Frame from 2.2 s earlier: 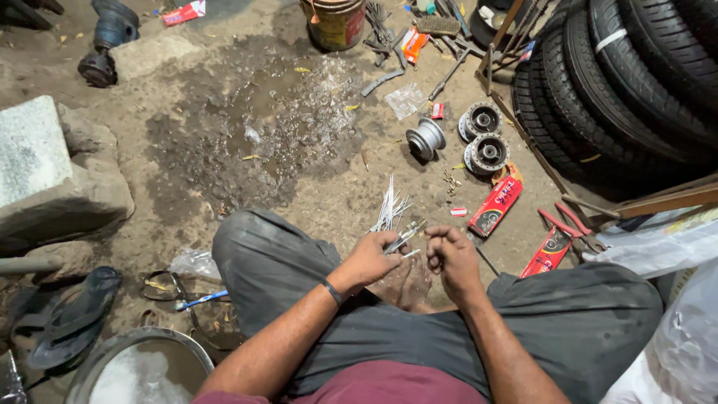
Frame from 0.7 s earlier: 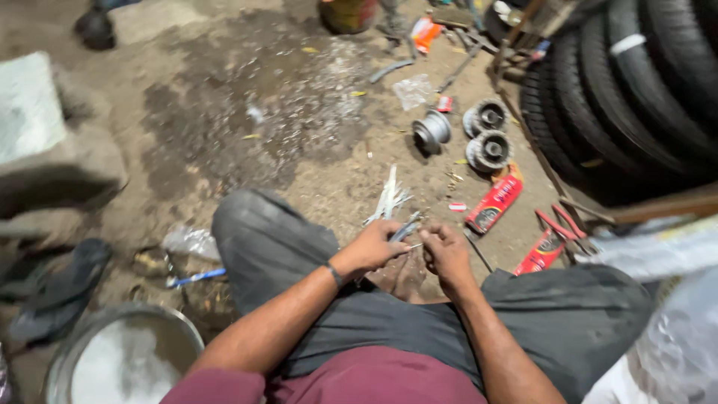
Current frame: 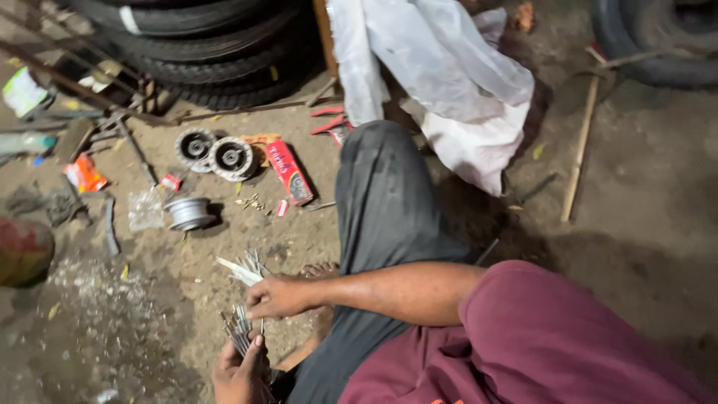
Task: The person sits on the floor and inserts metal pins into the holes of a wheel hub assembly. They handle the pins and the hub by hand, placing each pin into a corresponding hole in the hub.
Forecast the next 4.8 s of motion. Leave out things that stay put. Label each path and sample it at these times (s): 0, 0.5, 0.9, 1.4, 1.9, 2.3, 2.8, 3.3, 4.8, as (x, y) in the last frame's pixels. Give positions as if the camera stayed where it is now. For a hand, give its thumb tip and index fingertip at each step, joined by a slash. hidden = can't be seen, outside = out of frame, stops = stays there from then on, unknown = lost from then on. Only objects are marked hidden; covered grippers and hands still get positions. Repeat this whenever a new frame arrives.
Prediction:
bundle of metal spokes: (241, 334) (245, 336) (250, 324) (262, 297) (258, 286) (264, 294) (252, 322) (256, 321) (257, 310)
left hand: (259, 339)/(259, 333) (263, 345)/(261, 333) (266, 323)/(268, 325) (289, 297)/(273, 295) (282, 293)/(275, 290) (285, 300)/(275, 300) (270, 315)/(271, 316) (277, 321)/(275, 322) (277, 311)/(277, 308)
right hand: (258, 319)/(252, 314) (250, 318)/(244, 313) (268, 296)/(275, 295) (272, 283)/(263, 276) (273, 280)/(258, 278) (270, 277)/(267, 275) (269, 283)/(276, 280) (274, 293)/(265, 289) (269, 293)/(261, 287)

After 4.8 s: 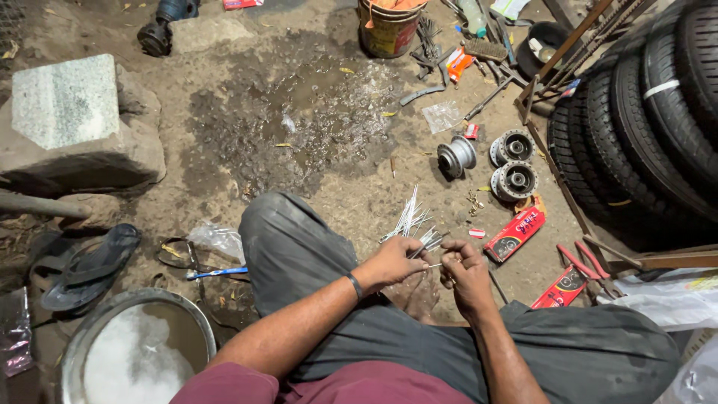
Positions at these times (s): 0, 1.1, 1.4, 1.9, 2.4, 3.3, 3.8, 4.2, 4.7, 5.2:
bundle of metal spokes: (422, 246) (419, 248) (417, 246) (418, 250) (413, 232) (410, 235) (410, 234) (408, 231) (397, 217) (409, 213)
left hand: (427, 265)/(427, 263) (418, 268)/(417, 264) (416, 265)/(417, 260) (423, 265)/(421, 269) (421, 255)/(423, 253) (418, 254)/(416, 253) (416, 255)/(415, 253) (415, 252)/(415, 249) (392, 236)/(403, 234) (410, 227)/(412, 232)
right hand: (445, 256)/(445, 246) (441, 254)/(437, 249) (441, 256)/(437, 250) (437, 254)/(437, 257) (443, 250)/(444, 255) (445, 251)/(441, 248) (443, 252)/(437, 250) (456, 250)/(450, 248) (494, 184)/(489, 184) (488, 192)/(491, 188)

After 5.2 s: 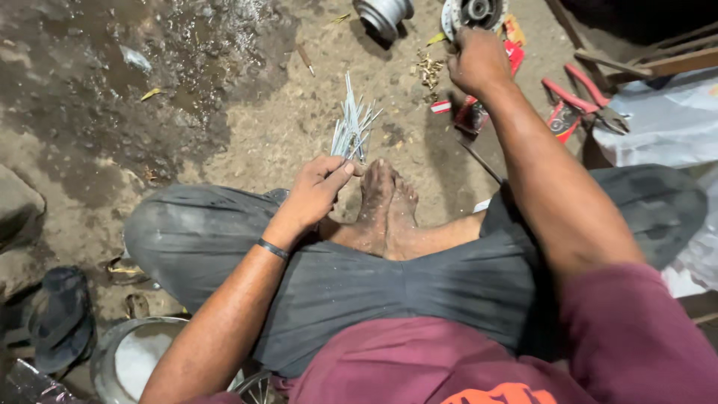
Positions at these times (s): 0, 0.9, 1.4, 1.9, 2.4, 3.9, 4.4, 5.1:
bundle of metal spokes: (342, 148) (357, 182) (356, 176) (351, 170) (328, 116) hidden hidden hidden
pile of metal spokes: (356, 116) (356, 116) (356, 116) (356, 116) (356, 116) (354, 127) (354, 111) (300, 104)
silver wheel hub: (384, 13) (384, 13) (384, 13) (384, 13) hidden hidden hidden (364, 26)
left hand: (350, 168)/(355, 170) (365, 202)/(349, 201) (365, 199)/(348, 198) (359, 190)/(344, 191) (341, 134)/(334, 132) (356, 104)/(330, 116) (346, 122)/(342, 119) (307, 103)/(307, 99)
right hand: (439, 58)/(442, 48) (382, 164)/(385, 158) (380, 164)/(375, 152) (377, 147)/(375, 146) (422, 137)/(425, 134) (403, 108)/(409, 111) (400, 100)/(408, 102) (340, 27)/outside

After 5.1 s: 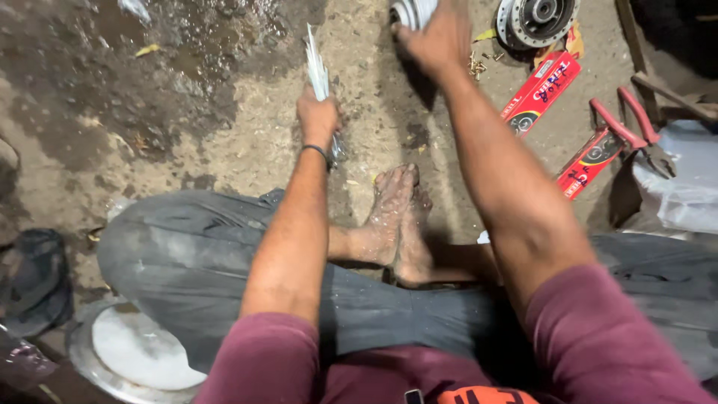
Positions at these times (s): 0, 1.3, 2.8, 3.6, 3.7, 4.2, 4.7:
pile of metal spokes: (321, 90) (349, 110) (431, 118) (438, 148) stops
silver wheel hub: (413, 13) (377, 176) (380, 103) (399, 90) (396, 95) (360, 195) (473, 15)
left hand: (330, 90)/(330, 85) (372, 112)/(364, 110) (311, 104)/(304, 106) (416, 86)/(384, 87) (421, 87)/(387, 89) (249, 101)/(285, 50) outside
right hand: (386, 11)/outside (362, 175)/(360, 164) (414, 137)/(426, 131) (469, 167)/(483, 152) (487, 159)/(491, 151) (463, 173)/(467, 167) (529, 151)/(675, 76)

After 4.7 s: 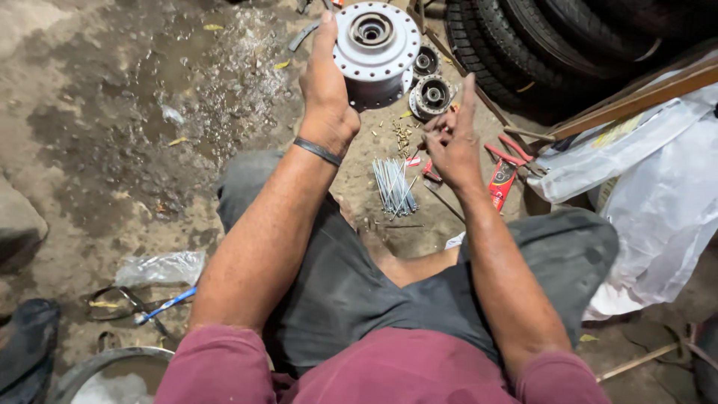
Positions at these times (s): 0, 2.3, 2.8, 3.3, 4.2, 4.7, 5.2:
silver wheel hub: (375, 52) hidden hidden (380, 105) (382, 71) stops
single metal spoke: (417, 177) (364, 102) (379, 124) (372, 120) (360, 113) (366, 117) (372, 122)
single metal spoke: hidden hidden hidden (385, 202) (434, 77) (428, 77) (380, 110)
right hand: (431, 133)/(473, 77) (366, 120)/(369, 106) (375, 138)/(377, 136) (382, 178)/(393, 176) (440, 75)/(447, 69) (420, 76)/(425, 68) (437, 91)/(441, 100)

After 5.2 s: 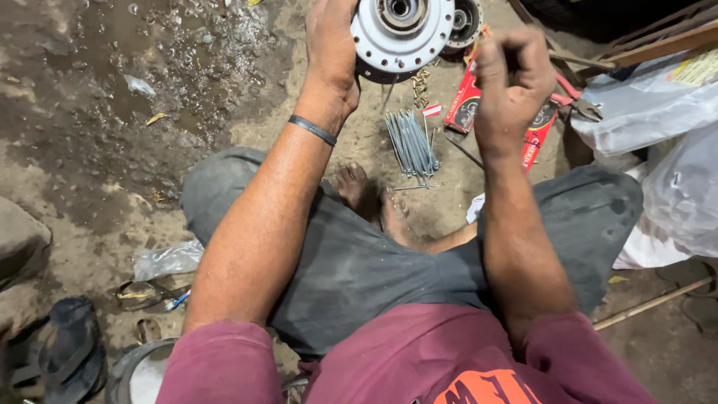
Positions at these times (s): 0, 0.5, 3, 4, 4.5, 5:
silver wheel hub: (402, 30) (405, 27) (401, 39) (386, 37) (382, 40) (378, 43)
single metal spoke: (386, 95) (379, 94) hidden (384, 87) (368, 86) (351, 86)
single metal spoke: (395, 79) (391, 88) (370, 70) (363, 75) (360, 77) (358, 80)
single metal spoke: hidden (429, 162) (466, 73) (404, 74) (399, 76) (393, 77)
single metal spoke: (415, 187) (415, 187) (415, 187) (415, 187) (399, 189) (442, 125)
left hand: outside outside outside/(365, 6) (345, 3)/(352, 14) unknown
right hand: (475, 46)/(479, 58) (432, 145)/(433, 144) (477, 70)/(485, 62) (453, 74)/(467, 54) (402, 183)/(407, 182) (438, 117)/(437, 105)

